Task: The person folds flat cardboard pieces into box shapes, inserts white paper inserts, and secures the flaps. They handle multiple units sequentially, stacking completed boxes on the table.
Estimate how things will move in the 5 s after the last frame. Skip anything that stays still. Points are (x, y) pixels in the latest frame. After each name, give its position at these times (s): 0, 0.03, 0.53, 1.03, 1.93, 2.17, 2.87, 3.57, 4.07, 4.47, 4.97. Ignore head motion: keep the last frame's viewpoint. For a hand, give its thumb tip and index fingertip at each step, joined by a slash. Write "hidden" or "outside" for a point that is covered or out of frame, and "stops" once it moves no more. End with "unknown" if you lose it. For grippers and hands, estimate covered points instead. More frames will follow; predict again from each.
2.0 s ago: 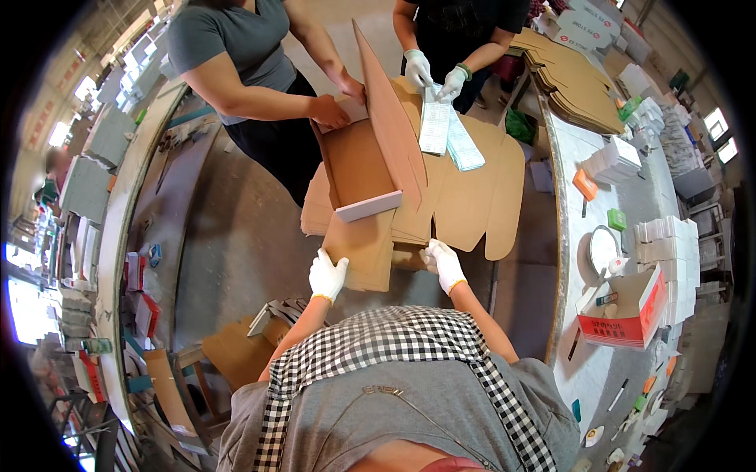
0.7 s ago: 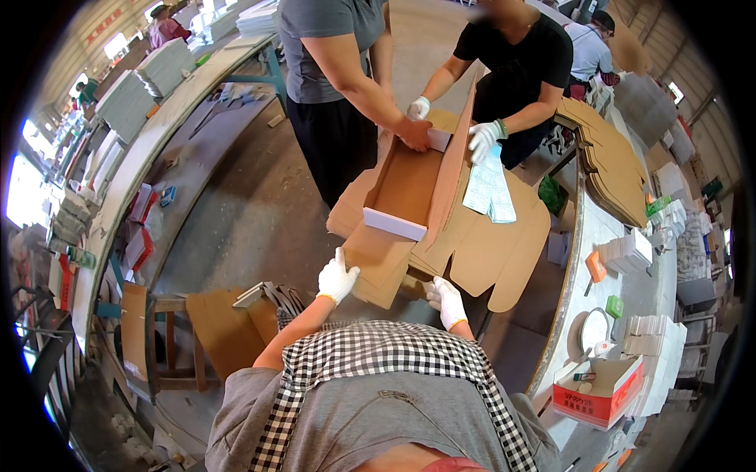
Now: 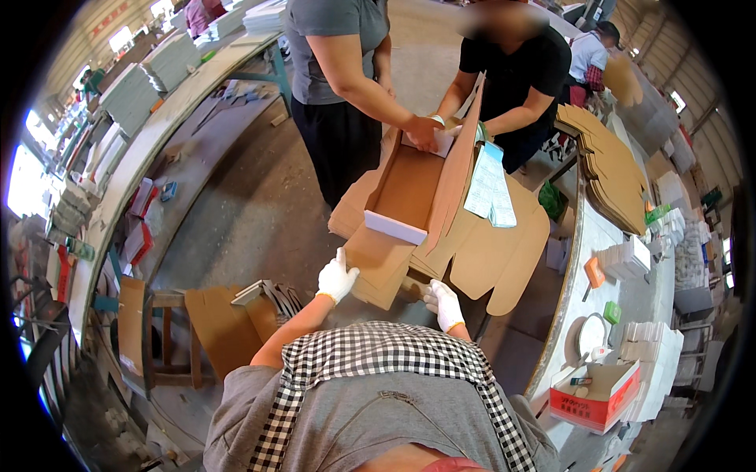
left hand: (355, 270)/(339, 248) (356, 270)/(340, 248) (356, 271)/(341, 248) (354, 270)/(339, 247) (354, 246)/(342, 242) (370, 216)/(355, 215) (402, 199)/(397, 184) (374, 240)/(360, 222) (372, 250)/(354, 235) (372, 252)/(354, 236) (371, 253)/(353, 229)
right hand: (436, 284)/(430, 282) (436, 283)/(431, 282) (435, 280)/(431, 279) (439, 275)/(433, 274) (426, 272)/(417, 272) (429, 274)/(420, 275) (430, 256)/(426, 252) (429, 274)/(425, 274) (442, 273)/(443, 272) stops

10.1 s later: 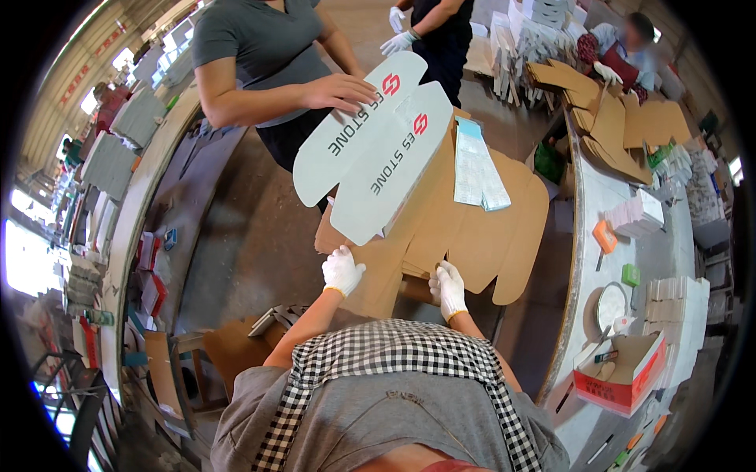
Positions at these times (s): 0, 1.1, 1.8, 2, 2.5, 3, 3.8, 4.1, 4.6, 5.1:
white and blue label sheets: (476, 166) (480, 165) (473, 163) (473, 164) (468, 175) (468, 185) (458, 180) (481, 182) (602, 168) (649, 212)
left hand: (362, 268)/(343, 252) (358, 269)/(340, 254) (358, 271)/(339, 255) (360, 271)/(341, 256) (364, 271)/(343, 251) (365, 272)/(345, 248) (353, 274)/(335, 250) stops
right hand: (440, 269)/(440, 263) (488, 207)/(504, 203) (471, 191)/(500, 179) (473, 192)/(501, 181) (469, 196)/(471, 191) (474, 198)/(477, 203) (461, 176)/(472, 175) (487, 175)/(487, 172) (608, 157)/(609, 145) (658, 197)/(660, 183)

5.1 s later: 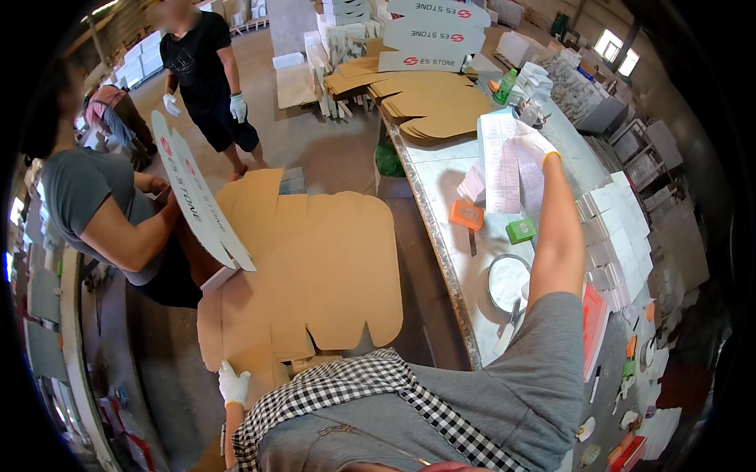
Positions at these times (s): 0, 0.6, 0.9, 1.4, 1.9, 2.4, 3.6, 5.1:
white and blue label sheets: (506, 163) (492, 163) (483, 183) stops
die-cut cardboard box blank: (298, 265) (298, 265) (298, 265) (298, 265) (289, 295) (297, 285) (298, 286) (321, 280)
left hand: (248, 375)/(222, 361) (248, 375)/(230, 367) (251, 374)/(227, 364) (252, 369)/(231, 365) (259, 370)/(245, 370) (255, 367)/(265, 360) (234, 355)/(235, 353) (262, 351)/(258, 341)
right hand: (511, 139)/(508, 122) (521, 147)/(524, 135) (480, 118)/(482, 101) (357, 286)/(358, 285) (325, 336)/(330, 333) (337, 321)/(340, 331) (312, 345)/(328, 315) (330, 341)/(342, 316)

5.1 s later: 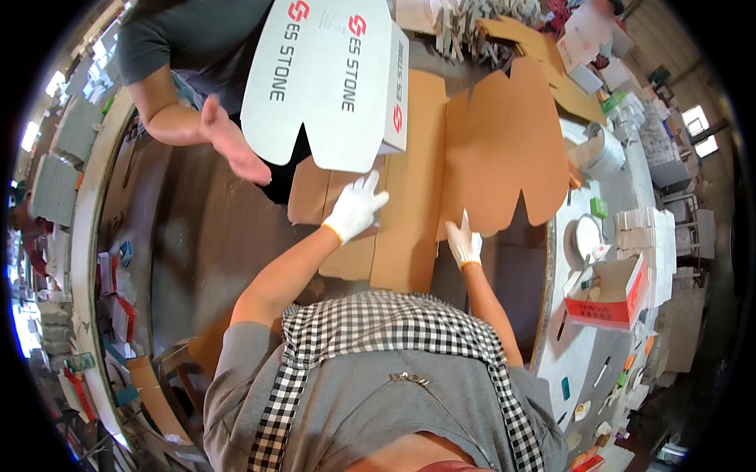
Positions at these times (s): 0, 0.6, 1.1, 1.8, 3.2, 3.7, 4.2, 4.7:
die-cut cardboard box blank: (442, 171) (432, 161) (423, 138) (418, 145) (428, 156) (427, 150) (430, 157) (421, 135)
left hand: (375, 210)/(379, 197) (406, 205)/(392, 203) (409, 207)/(391, 206) (416, 217)/(399, 221) (435, 263)/(426, 215) (428, 233)/(419, 224) (436, 227)/(431, 225) (430, 219)/(409, 196)
right hand: (449, 222)/(461, 206) (444, 212)/(440, 207) (433, 192)/(450, 191) (451, 201)/(447, 210) (469, 196)/(461, 197) (467, 204)/(461, 196) (468, 204)/(457, 199) (450, 192)/(448, 194)

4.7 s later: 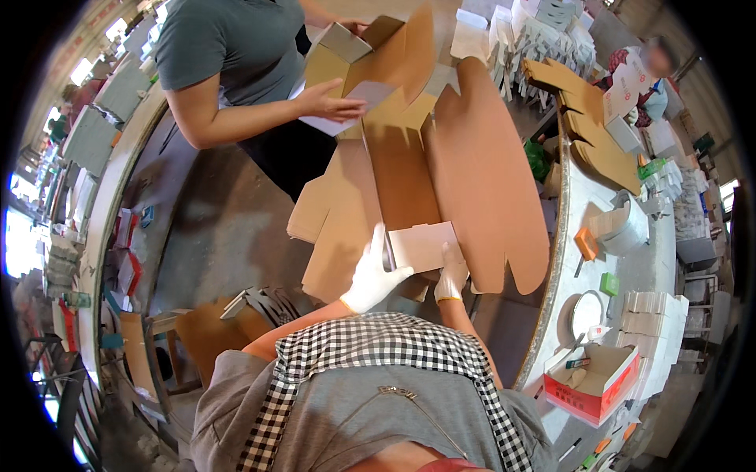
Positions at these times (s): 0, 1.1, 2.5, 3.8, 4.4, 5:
die-cut cardboard box blank: (431, 177) (417, 182) (381, 189) (391, 193) (380, 195) (384, 206)
left hand: (413, 268)/(399, 240) (437, 278)/(432, 254) (326, 196)/(317, 192) (285, 241)/(285, 248) (334, 223)/(330, 212) (323, 212)/(330, 201)
right hand: (449, 241)/(449, 242) (437, 245)/(438, 243) (357, 260)/(356, 230) (349, 226)/(363, 233) (343, 234)/(343, 230) (336, 224)/(339, 215)

